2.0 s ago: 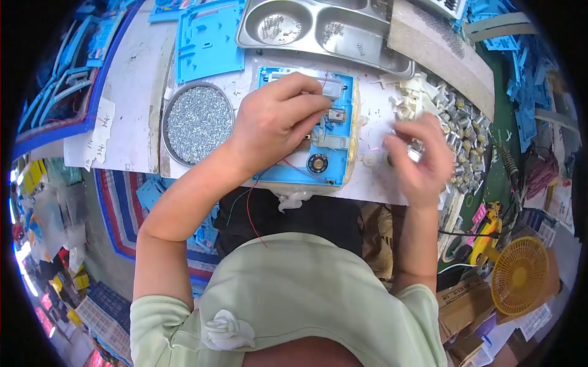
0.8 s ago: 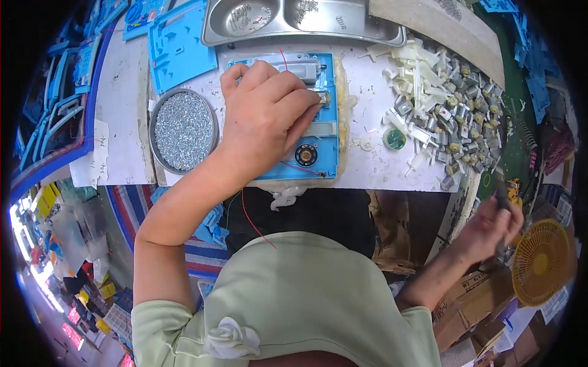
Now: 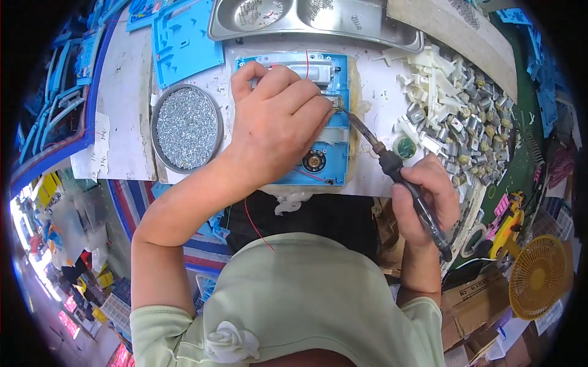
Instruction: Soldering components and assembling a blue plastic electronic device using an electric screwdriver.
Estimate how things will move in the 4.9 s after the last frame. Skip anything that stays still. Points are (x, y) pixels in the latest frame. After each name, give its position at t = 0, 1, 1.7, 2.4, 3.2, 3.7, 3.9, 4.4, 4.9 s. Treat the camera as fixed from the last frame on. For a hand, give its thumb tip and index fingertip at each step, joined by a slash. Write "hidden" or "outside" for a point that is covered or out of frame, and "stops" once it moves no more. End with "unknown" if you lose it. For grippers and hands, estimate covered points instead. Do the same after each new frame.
black soldering iron: (395, 169) (406, 171) (396, 172) (407, 166) (412, 163) (406, 159) (404, 159) (398, 156) (407, 159)

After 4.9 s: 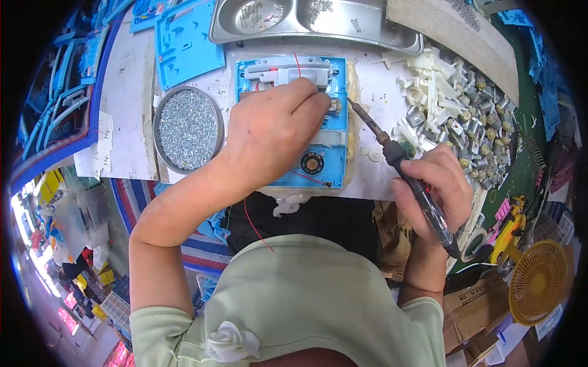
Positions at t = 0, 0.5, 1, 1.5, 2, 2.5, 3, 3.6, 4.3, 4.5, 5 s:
black soldering iron: (400, 161) (402, 159) (415, 158) (418, 161) (405, 141) (335, 57) (368, 87) (366, 153) (362, 147) (365, 149) (366, 150)
short red wire: (299, 66) (299, 66) hidden hidden hidden hidden (301, 90) (293, 89) (291, 89) (293, 89) (285, 96)
right hand: (393, 177)/(408, 162) (395, 176)/(411, 158) (407, 171)/(425, 154) (411, 175)/(427, 161) (398, 154)/(414, 132) (310, 84)/(311, 30) (341, 111)/(346, 69) (355, 163)/(366, 140) (355, 153)/(346, 145) (358, 159)/(353, 149) (360, 161)/(359, 145)

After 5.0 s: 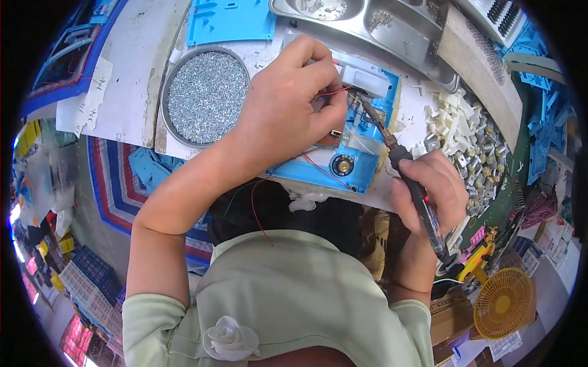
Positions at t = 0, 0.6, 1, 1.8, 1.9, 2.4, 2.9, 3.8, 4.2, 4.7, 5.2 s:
black soldering iron: (404, 166) (401, 160) (401, 156) (405, 162) (407, 162) (414, 168) (446, 180) (437, 153) (431, 211) (398, 205) (402, 204)
left hand: (338, 92)/(332, 87) (339, 92)/(332, 86) (341, 91)/(332, 87) (340, 91)/(331, 88) (338, 92)/(332, 88) (337, 93)/(332, 85) (352, 140)/(359, 132) (350, 135)/(358, 128) (334, 149)/(343, 143) stops
right hand: (391, 173)/(405, 161) (389, 166)/(401, 151) (388, 162)/(401, 146) (392, 171)/(408, 151) (394, 171)/(410, 152) (400, 176)/(418, 157) (428, 195)/(455, 177) (408, 160)/(441, 136) (424, 226)/(442, 204) (390, 214)/(402, 200) (395, 211)/(407, 196)

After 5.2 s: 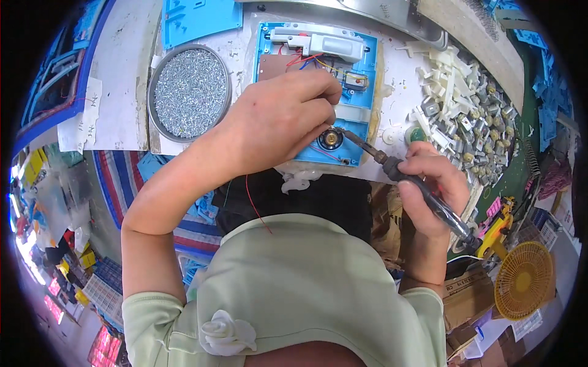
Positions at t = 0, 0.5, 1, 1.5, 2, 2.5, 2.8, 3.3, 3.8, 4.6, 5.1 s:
black soldering iron: (401, 174) (419, 183) (407, 181) (402, 178) (406, 185) (407, 181) (412, 186) (421, 188) (527, 257) (537, 172) (537, 172)
left hand: (317, 126)/(326, 117) (320, 128)/(331, 120) (321, 130)/(332, 123) (321, 129)/(332, 123) (322, 129)/(329, 123) (320, 128)/(329, 124) (320, 129)/(329, 123) (300, 128)/(320, 112) (288, 121)/(311, 104) (293, 123)/(310, 107) (321, 101)/(336, 88)
right hand: (395, 183)/(405, 164) (411, 191)/(421, 170) (398, 192)/(409, 172) (393, 188)/(404, 170) (397, 194)/(408, 175) (400, 188)/(411, 169) (405, 191)/(416, 173) (412, 192)/(424, 171) (526, 254)/(527, 250) (378, 103)/(387, 99) (363, 81)/(384, 86)

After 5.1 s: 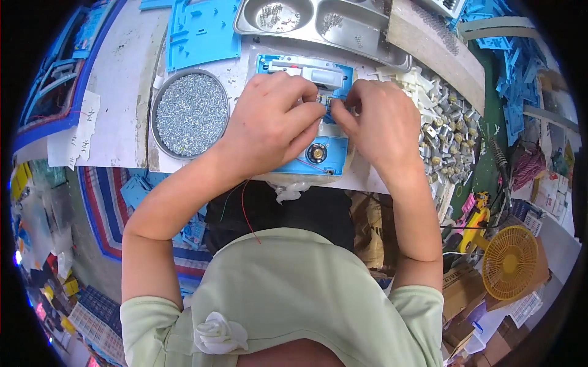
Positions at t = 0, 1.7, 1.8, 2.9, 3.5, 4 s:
left hand: (307, 122)/(320, 111) (309, 119)/(312, 111) (310, 120)/(312, 111) (307, 135)/(318, 102) (309, 141)/(323, 103) (313, 144)/(323, 105)
right hand: (340, 104)/(358, 107) (341, 102)/(353, 101) (341, 100)/(353, 99) (487, 41)/(487, 44) (498, 50)/(498, 54) (479, 45)/(481, 51)

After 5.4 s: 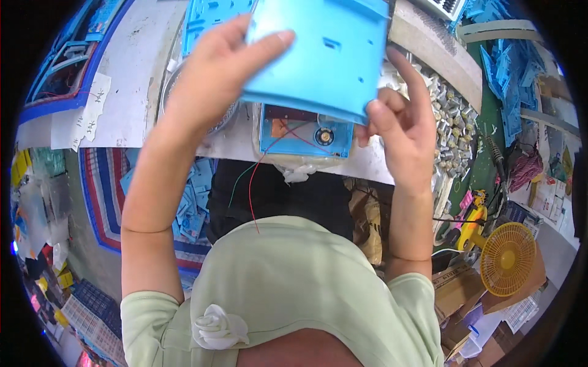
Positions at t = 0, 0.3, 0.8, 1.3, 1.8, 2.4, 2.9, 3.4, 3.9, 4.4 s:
blue plastic back cover: (317, 55) (328, 99) (325, 95) (406, 157) (328, 97) (312, 98) (309, 101) (309, 100) (307, 99) (299, 98)
left hand: (283, 35)/(287, 23) (305, 113)/(296, 55) (301, 111)/(295, 52) (364, 209)/(395, 140) (301, 115)/(311, 59) (276, 128)/(269, 81) (265, 140)/(260, 102) (298, 147)/(310, 113) (290, 137)/(307, 113) (266, 159)/(259, 127)
right hand: (377, 100)/(391, 57) (358, 139)/(373, 112) (353, 135)/(362, 112) (415, 203)/(434, 178) (356, 140)/(375, 109) (342, 134)/(347, 98) (339, 136)/(335, 103) (360, 86)/(361, 85) (358, 83)/(363, 84) (298, 139)/(278, 113)

